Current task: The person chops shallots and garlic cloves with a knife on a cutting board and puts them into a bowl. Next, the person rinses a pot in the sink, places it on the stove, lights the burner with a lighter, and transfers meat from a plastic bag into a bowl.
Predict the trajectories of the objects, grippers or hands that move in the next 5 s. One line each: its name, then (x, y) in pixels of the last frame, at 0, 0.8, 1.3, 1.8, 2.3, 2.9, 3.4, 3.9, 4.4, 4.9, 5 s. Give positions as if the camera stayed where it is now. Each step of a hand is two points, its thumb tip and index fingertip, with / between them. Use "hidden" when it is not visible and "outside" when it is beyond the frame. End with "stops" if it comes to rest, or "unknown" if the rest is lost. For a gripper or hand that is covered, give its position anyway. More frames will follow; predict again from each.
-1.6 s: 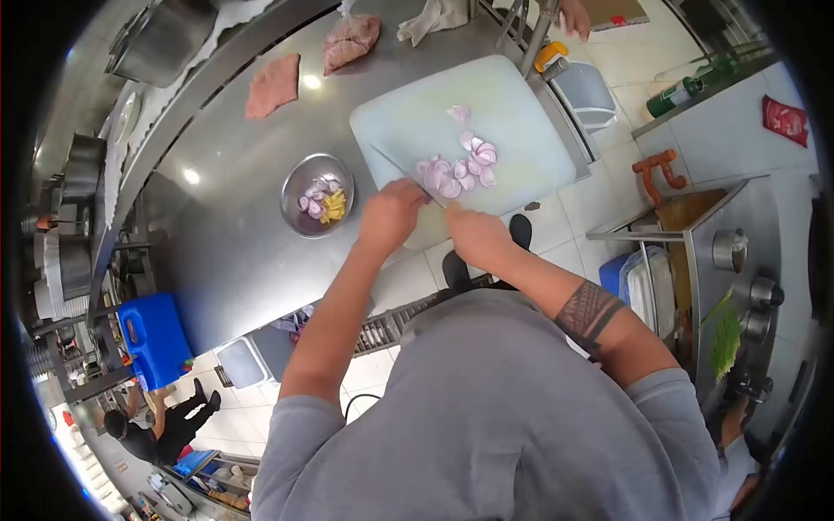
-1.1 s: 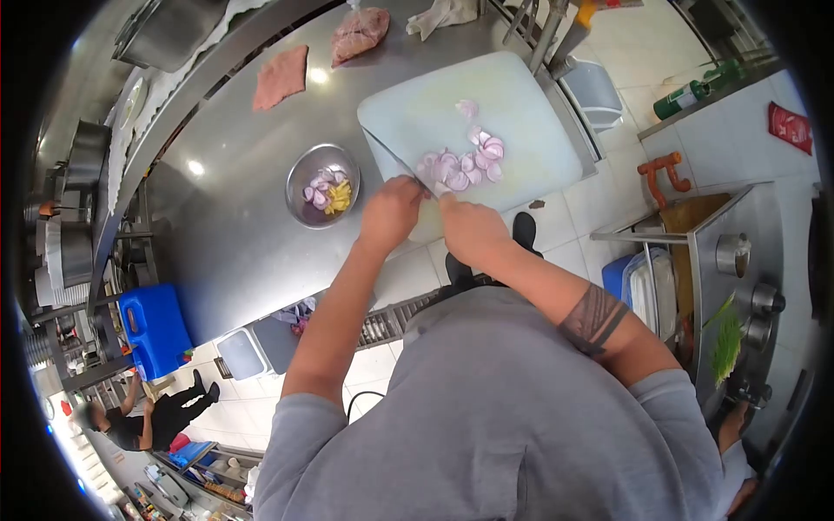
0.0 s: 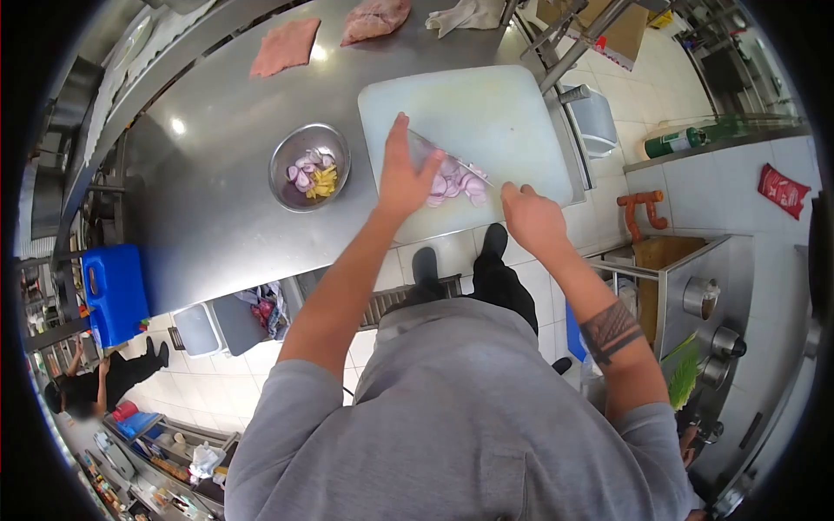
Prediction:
kitchen knife with orange handle: (477, 175) (405, 210) (333, 201) (507, 203) (438, 217) (430, 220) (370, 212) (514, 143) (556, 261) hidden hidden
pile of sliced shallots: (456, 182) (402, 156) (304, 147) (300, 167) (300, 167) (300, 167) (300, 167) (300, 167) hidden hidden hidden
single shallot piece: hidden (457, 160) (457, 160) (457, 160) (414, 165) (411, 169) hidden hidden hidden hidden hidden
left hand: (440, 153)/(403, 116) (410, 155)/(399, 136) (306, 144)/(286, 131) (346, 149)/(342, 129) (406, 178)/(400, 155) (416, 187)/(408, 162) (296, 154)/(261, 144) (405, 169)/(406, 147) (514, 393)/(542, 387) outside outside
right hand: (515, 203)/(515, 197) (409, 223)/(412, 232) (355, 217)/(373, 225) (505, 222)/(510, 236) (445, 238)/(447, 246) (435, 241)/(439, 250) (399, 224)/(410, 232) (504, 190)/(505, 182) (535, 456)/(534, 456) outside outside

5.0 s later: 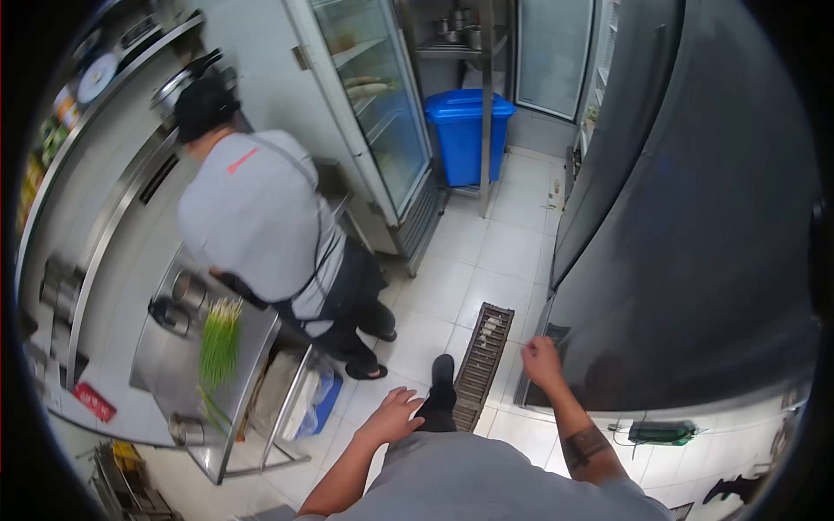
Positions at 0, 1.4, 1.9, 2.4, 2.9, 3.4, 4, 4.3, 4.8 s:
left hand: (425, 419)/(425, 398) (500, 134)/(497, 136) (531, 94)/(531, 96) (528, 78)/(530, 79) (544, 75)/(545, 76) (569, 83)/(571, 85) (551, 102)/(549, 105) (542, 107)/(540, 111) (543, 111)/(541, 115)
right hand: (523, 352)/(527, 352) (542, 105)/(544, 109) (541, 124)/(544, 128) (538, 90)/(538, 92) (547, 97)/(548, 101) (568, 106)/(569, 110) (570, 105)/(571, 110) (567, 109)/(569, 114) (572, 124)/(573, 128)

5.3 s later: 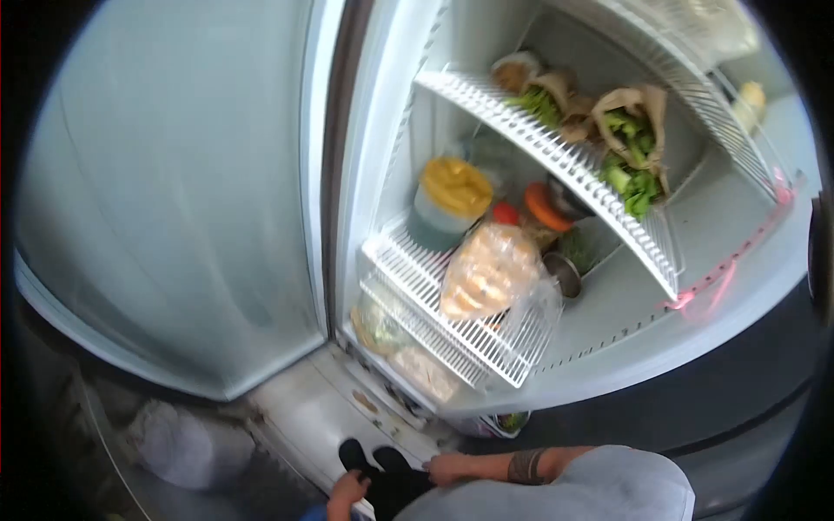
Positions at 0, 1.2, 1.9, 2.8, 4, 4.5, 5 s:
left hand: (371, 480)/(360, 473) (377, 516)/(357, 508) outside unknown
right hand: (431, 480)/(428, 472) outside outside unknown

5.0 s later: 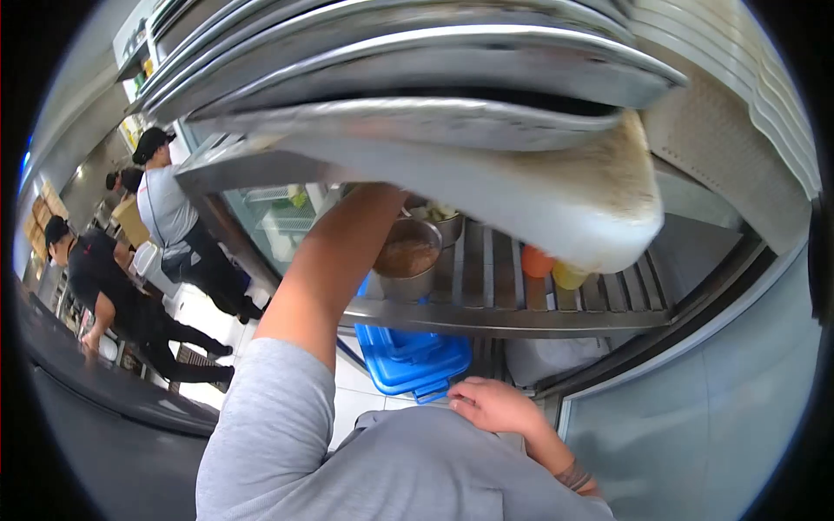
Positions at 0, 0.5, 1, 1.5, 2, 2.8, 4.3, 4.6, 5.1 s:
kitchen knife with orange handle: hidden hidden hidden (105, 286) (105, 286) (105, 286) (90, 298) (98, 284) (110, 280)
handful of peeled garlic cloves: hidden (255, 347) (216, 350) (180, 343) (153, 357) (113, 324) (97, 294) stops
left hand: (428, 162)/(431, 146) (253, 326)/(255, 326) (207, 341)/(210, 339) (173, 333)/(175, 336) (147, 348)/(148, 349) (109, 319)/(109, 319) (89, 307)/(86, 307) (89, 314)/(87, 313) (98, 288)/(97, 287)
right hand: (456, 404)/(455, 396) (365, 403)/(365, 401) (275, 370)/(280, 374) (239, 331)/(244, 333) (155, 300)/(160, 301) (135, 291)/(139, 290) (89, 284)/(89, 285) (97, 276)/(98, 275) (108, 275)/(110, 275)

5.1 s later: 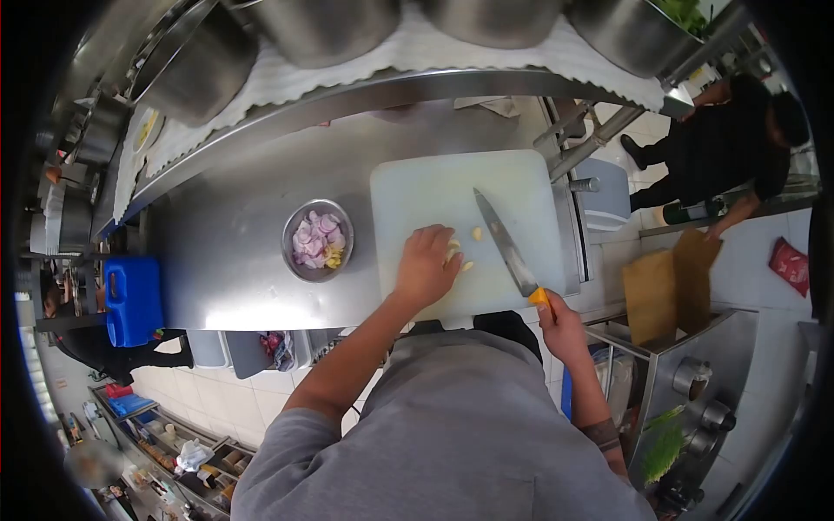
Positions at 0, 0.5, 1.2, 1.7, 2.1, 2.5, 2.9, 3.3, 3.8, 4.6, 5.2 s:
kitchen knife with orange handle: (520, 270) (545, 260) (512, 278) (509, 279) (512, 289) (518, 292) (508, 294) (506, 293) (514, 292) (523, 298) (498, 292)
handful of peeled garlic cloves: (452, 250) (462, 249) (427, 240) stops
left hand: (457, 255)/(453, 233) (483, 254)/(477, 239) (537, 227)/(534, 197) (534, 223)/(532, 192) (458, 244)/(461, 234) (447, 246)/(450, 238) (501, 245)/(501, 233) (539, 243)/(536, 222) (490, 244)/(491, 233) (475, 262)/(472, 257) (531, 235)/(526, 213)
right hand: (540, 307)/(543, 298) (568, 297)/(570, 278) (520, 324)/(521, 298) (522, 328)/(523, 296) (533, 326)/(525, 306) (534, 327)/(526, 313) (514, 343)/(518, 317) (514, 340)/(514, 311) (527, 331)/(522, 308) (535, 333)/(526, 327) (501, 334)/(513, 335)

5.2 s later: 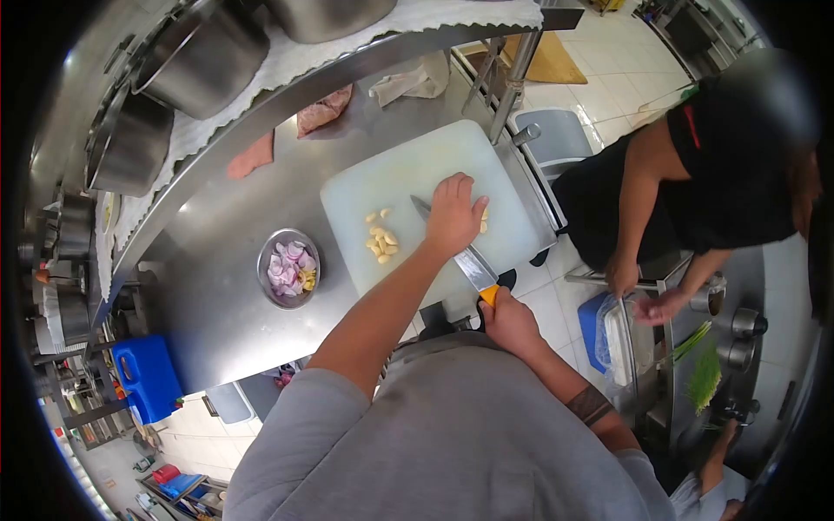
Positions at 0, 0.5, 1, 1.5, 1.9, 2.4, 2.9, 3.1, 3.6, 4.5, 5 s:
kitchen knife with orange handle: (472, 266) (472, 261) (470, 267) (487, 257) (475, 257) (474, 257) (457, 263) (463, 258) (465, 261) (471, 260) (471, 265)
left hand: (482, 199)/(470, 180) (491, 199)/(482, 179) (393, 197)/(387, 183) (445, 245)/(442, 237) (481, 196)/(476, 182) (487, 198)/(483, 181) (379, 245)/(374, 236) (393, 245)/(387, 235) (445, 232)/(439, 228) (418, 195)/(414, 185) (423, 248)/(422, 238)
right hand: (484, 305)/(499, 303) (480, 297)/(496, 298) (481, 295)/(487, 314) (502, 284)/(500, 306) (484, 296)/(500, 296) (481, 294)/(499, 293) (482, 287)/(479, 308) (484, 287)/(481, 307) (474, 303)/(489, 303) (475, 292)/(484, 305) (492, 288)/(488, 315)

